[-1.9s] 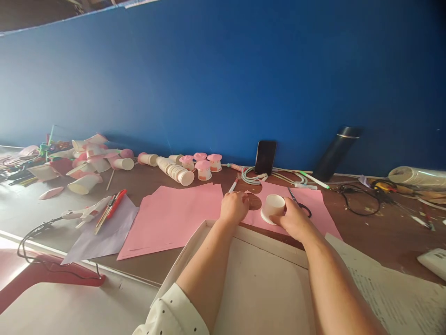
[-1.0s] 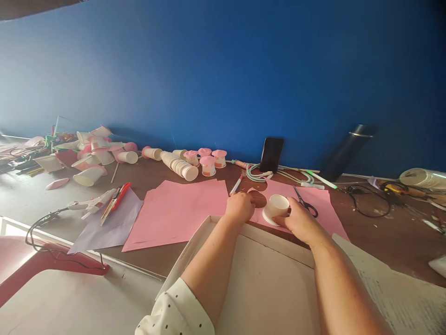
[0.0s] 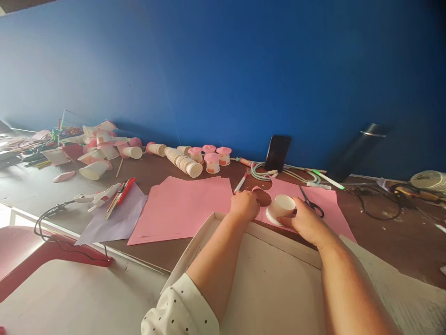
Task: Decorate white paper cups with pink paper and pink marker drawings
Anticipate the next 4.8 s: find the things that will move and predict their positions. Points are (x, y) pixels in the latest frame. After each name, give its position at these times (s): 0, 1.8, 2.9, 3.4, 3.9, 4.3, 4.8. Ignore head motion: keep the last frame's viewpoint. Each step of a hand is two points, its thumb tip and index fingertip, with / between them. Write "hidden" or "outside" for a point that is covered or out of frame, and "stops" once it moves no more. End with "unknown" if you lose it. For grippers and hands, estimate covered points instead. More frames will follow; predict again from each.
white marker with pink end: (240, 183) (240, 183) (250, 180) (295, 188) (355, 194) (322, 205) (317, 214)
left hand: (257, 203)/(257, 202) (235, 188)/(233, 186) (250, 187)/(247, 188) (289, 195)/(282, 196) (293, 206)/(291, 193) (293, 207)/(292, 200) (292, 206)/(292, 200)

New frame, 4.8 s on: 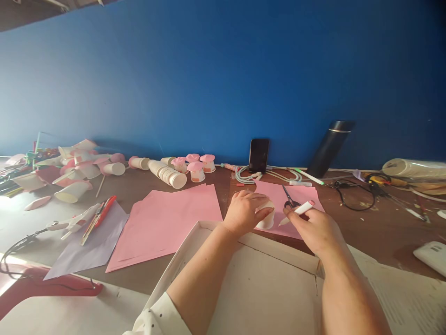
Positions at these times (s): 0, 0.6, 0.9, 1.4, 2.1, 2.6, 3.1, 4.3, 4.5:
white marker with pink end: (297, 213) (292, 218) (293, 218) (292, 217) (288, 219) (283, 223) (280, 224) (284, 223) (285, 222)
right hand: (285, 209)/(291, 221) (280, 215)/(285, 223) (282, 216)/(287, 223) (281, 214)/(288, 225) (277, 217)/(281, 221) (276, 225)/(274, 223) (273, 226)/(271, 225) (279, 226)/(279, 230) (280, 225)/(282, 233)

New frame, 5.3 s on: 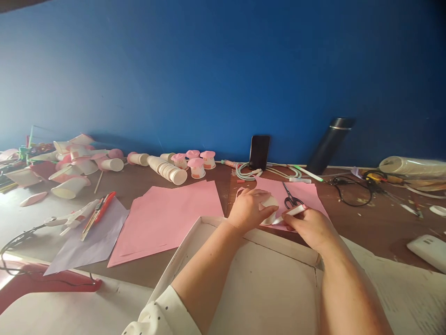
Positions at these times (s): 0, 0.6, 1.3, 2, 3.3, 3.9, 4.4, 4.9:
white marker with pink end: (289, 214) (293, 210) (295, 207) (294, 203) (287, 193) (285, 190) stops
right hand: (285, 215)/(289, 227) (287, 212)/(289, 219) (288, 208)/(288, 212) (287, 205)/(289, 213) (283, 199)/(283, 206) (281, 196)/(281, 202) stops

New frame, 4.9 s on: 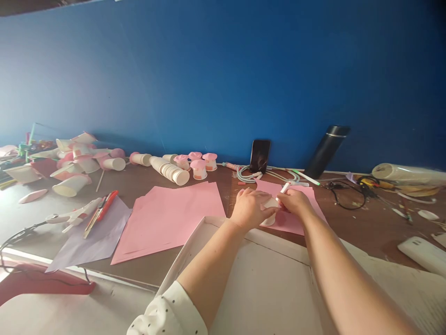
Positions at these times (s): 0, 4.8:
white marker with pink end: (283, 192) (265, 190)
right hand: (279, 198)/(280, 202) (257, 198)/(262, 196)

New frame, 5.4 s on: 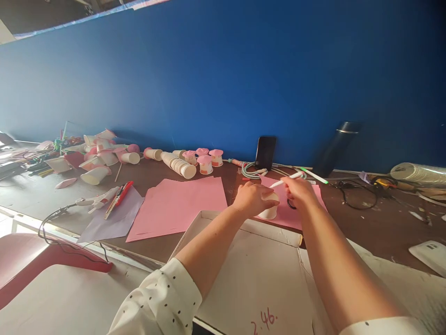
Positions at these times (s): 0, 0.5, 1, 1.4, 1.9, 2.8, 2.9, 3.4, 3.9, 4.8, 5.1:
white marker with pink end: (286, 179) (310, 214) (268, 219) (265, 215) (265, 215) (266, 216) (267, 216) (274, 218) (280, 221) (285, 226) (335, 217)
right hand: (280, 178)/(283, 182) (298, 212)/(294, 208) (265, 219)/(259, 211) (263, 214)/(263, 215) (262, 213)/(263, 214) (264, 216)/(259, 216) (265, 216)/(259, 214) (271, 220)/(265, 214) (275, 222)/(271, 216) (278, 226)/(275, 220) (321, 212)/(317, 205)

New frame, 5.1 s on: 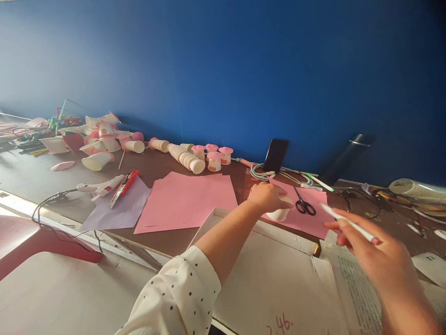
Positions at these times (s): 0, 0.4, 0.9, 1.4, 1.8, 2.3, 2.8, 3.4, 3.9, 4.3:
white paper cup: (280, 207) (281, 208) (281, 208) (280, 204) (280, 203) (260, 178) (262, 180) (261, 175) (269, 177) (274, 180)
white marker with pink end: (350, 224) (324, 185) (312, 192) (311, 193) (310, 193) (309, 194) (308, 192) (308, 189) (304, 190) (302, 186)
left hand: (295, 206)/(288, 198) (293, 206)/(286, 195) (290, 207)/(288, 196) (284, 197)/(276, 182) (283, 213)/(275, 183) (258, 175)/(255, 174) (259, 175)/(257, 174) (253, 170)/(255, 174) (272, 183)/(266, 178) (279, 190)/(265, 178)
right hand: (338, 219)/(331, 211) (321, 186)/(328, 180) (306, 189)/(307, 183) (305, 190)/(306, 185) (304, 190)/(303, 185) (304, 190)/(304, 184) (303, 185)/(302, 180) (309, 183)/(302, 181) (300, 183)/(297, 183) (300, 180)/(298, 180)

